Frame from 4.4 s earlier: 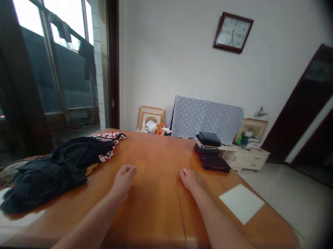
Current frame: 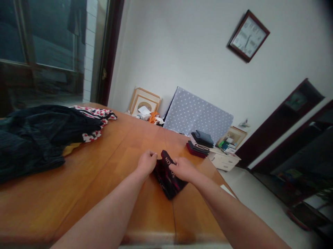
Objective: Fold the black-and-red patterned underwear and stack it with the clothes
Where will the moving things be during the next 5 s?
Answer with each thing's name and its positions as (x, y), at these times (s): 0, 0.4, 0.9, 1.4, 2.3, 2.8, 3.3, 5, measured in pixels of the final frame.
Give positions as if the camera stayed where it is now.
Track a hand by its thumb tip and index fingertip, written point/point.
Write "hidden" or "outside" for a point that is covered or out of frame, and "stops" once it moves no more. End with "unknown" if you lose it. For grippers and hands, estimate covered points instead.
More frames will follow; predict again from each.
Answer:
black-and-red patterned underwear: (169, 177) (177, 173) (170, 174) (173, 175) (181, 177) (179, 178) (179, 177) (186, 179)
left hand: (156, 154)/(156, 158) (157, 156)/(155, 158) (156, 154)/(153, 154) (170, 163)/(171, 161) (173, 176)/(172, 167) stops
right hand: (171, 166)/(174, 170) (196, 157)/(195, 159) (192, 177)/(193, 178) (189, 171)/(191, 174) unknown

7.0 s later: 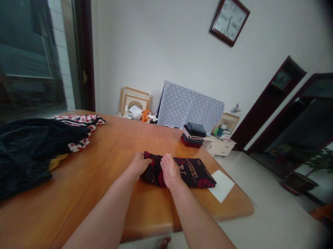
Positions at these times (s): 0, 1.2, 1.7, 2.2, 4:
black-and-red patterned underwear: (181, 172) (190, 171) (192, 171) (184, 172) (186, 172)
left hand: (153, 161)/(149, 155) (167, 164)/(166, 152) (169, 165)/(171, 159) (176, 174)/(176, 165) (177, 179)/(178, 170)
right hand: (170, 155)/(167, 153) (176, 150)/(168, 154) (175, 163)/(174, 156) unknown

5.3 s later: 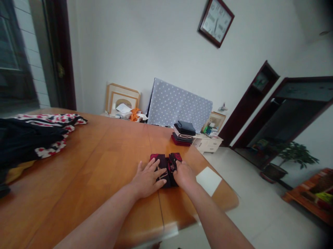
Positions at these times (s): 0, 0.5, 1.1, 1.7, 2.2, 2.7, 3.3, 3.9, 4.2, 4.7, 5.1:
black-and-red patterned underwear: (168, 170) (169, 171) (169, 170) (168, 171) (166, 168) (161, 166) (157, 166) (155, 166) (154, 174) (159, 179) (153, 178)
right hand: (177, 171)/(177, 165) (177, 168)/(176, 168) (176, 168)/(182, 170) (175, 171)/(178, 168) (172, 172)/(177, 163) (166, 177)/(167, 163) (162, 184)/(157, 166) (151, 187)/(153, 168) (168, 192)/(157, 179) (174, 165)/(168, 161) (155, 172)/(155, 162)

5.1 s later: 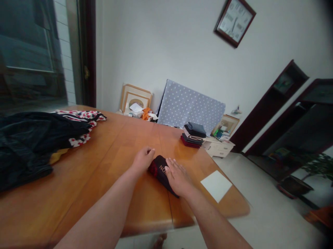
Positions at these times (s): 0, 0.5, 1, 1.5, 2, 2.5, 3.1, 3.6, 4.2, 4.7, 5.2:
black-and-red patterned underwear: (163, 174) (164, 173) (172, 181) (177, 180) (174, 176) (181, 177) (177, 176) (183, 175) (183, 175) (176, 174) (172, 173)
left hand: (156, 151)/(155, 155) (167, 149)/(167, 152) (175, 164)/(172, 157) (177, 168)/(175, 162) (160, 166)/(157, 164) (173, 183)/(171, 174) (183, 200)/(177, 177) (188, 185)/(181, 172) (196, 200)/(186, 179) (186, 198)/(188, 184) (171, 198)/(179, 188)
right hand: (166, 168)/(166, 159) (166, 168)/(165, 161) (178, 165)/(173, 158) (195, 179)/(189, 171) (184, 184)/(187, 169) (198, 179)/(201, 175) (186, 179)/(189, 173) (194, 175)/(191, 173) (191, 172)/(185, 170) (178, 175)/(175, 177) (170, 173)/(171, 179)

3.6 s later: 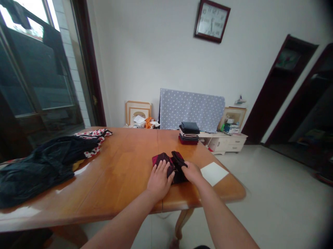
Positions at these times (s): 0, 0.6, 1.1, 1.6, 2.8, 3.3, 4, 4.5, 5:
black-and-red patterned underwear: (172, 168) (171, 167) (164, 167) (160, 167) (164, 170) (165, 169) (159, 169) (155, 181) (158, 184)
left hand: (173, 175)/(170, 165) (181, 186)/(175, 171) (171, 184)/(173, 173) (158, 186)/(165, 178) (155, 185)/(162, 173) (150, 188)/(161, 171) (157, 170)/(157, 162) unknown
right hand: (183, 167)/(181, 167) (176, 164)/(173, 164) (165, 168)/(164, 170) (159, 167)/(161, 173) (176, 173)/(175, 167) (174, 172)/(176, 173) (185, 159)/(179, 163) (166, 178)/(162, 180) (170, 178)/(169, 182)

